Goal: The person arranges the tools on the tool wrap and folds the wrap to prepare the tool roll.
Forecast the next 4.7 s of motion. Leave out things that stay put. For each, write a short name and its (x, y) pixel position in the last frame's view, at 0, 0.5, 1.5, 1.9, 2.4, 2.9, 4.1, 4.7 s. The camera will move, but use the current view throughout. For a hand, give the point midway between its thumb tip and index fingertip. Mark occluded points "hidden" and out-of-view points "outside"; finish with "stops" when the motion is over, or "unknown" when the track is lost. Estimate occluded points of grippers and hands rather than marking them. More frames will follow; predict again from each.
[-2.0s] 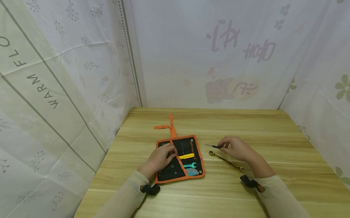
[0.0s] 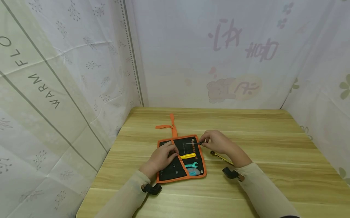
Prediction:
small black screwdriver: (196, 144) (192, 146) (188, 151) (186, 152) (183, 153) (181, 153) (182, 153) (185, 153)
right hand: (196, 145) (192, 147) (187, 152) (185, 152) (180, 153) (177, 153) (180, 152) (205, 152)

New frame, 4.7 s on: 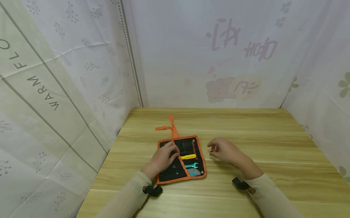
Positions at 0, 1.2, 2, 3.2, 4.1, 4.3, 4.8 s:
black tool wrap with orange trim: (182, 160) (187, 161) (192, 162) (196, 163) stops
gold combination wrench: hidden (227, 157) (227, 154) (230, 150) (220, 148) (218, 147) (214, 147)
left hand: (175, 155) (181, 156) (186, 157) (187, 155) stops
right hand: (205, 152) (223, 158) (224, 155) (225, 152) (215, 149) (213, 148) (210, 147)

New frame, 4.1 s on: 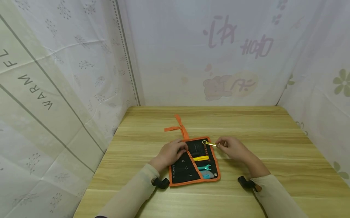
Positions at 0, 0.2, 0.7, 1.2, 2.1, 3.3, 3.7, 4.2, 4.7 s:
gold combination wrench: (217, 146) (215, 145) (211, 145) (207, 144) (201, 145) (196, 149) (195, 150) (196, 151) (200, 149)
right hand: (213, 147) (211, 146) (207, 145) (204, 145) (199, 145) (196, 148) (194, 149) (194, 151) (207, 149)

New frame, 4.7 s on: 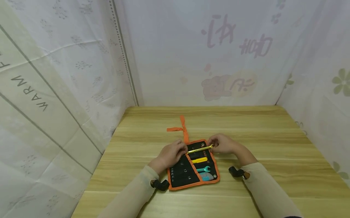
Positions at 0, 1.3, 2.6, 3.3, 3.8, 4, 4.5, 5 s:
left hand: (183, 153) (183, 153) (183, 151) (182, 152) (179, 157) (178, 161) (178, 171) (178, 178)
right hand: (206, 150) (203, 149) (197, 151) (197, 149) (201, 154) (202, 159) (205, 170) (206, 179)

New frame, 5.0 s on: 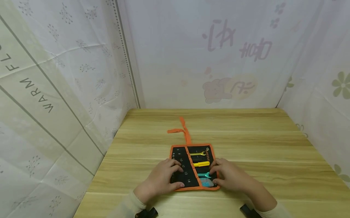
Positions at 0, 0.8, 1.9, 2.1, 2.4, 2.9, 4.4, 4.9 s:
left hand: (179, 180) (178, 188) (178, 186) (178, 184) (178, 183) (178, 178) (178, 170) (178, 176)
right hand: (207, 181) (208, 192) (207, 187) (207, 186) (207, 185) (207, 179) (206, 173) (204, 176)

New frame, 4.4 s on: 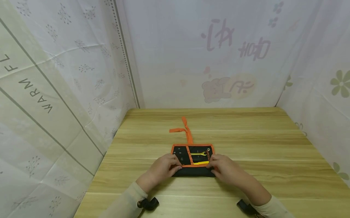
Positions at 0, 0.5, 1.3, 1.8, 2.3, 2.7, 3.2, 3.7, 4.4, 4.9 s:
left hand: (177, 170) (177, 176) (177, 174) (177, 173) (176, 170) (176, 169) (175, 166) (176, 162) (175, 164) (176, 168)
right hand: (205, 172) (204, 175) (205, 175) (204, 172) (205, 170) (204, 166) (203, 163) (202, 159) (202, 160) (202, 165)

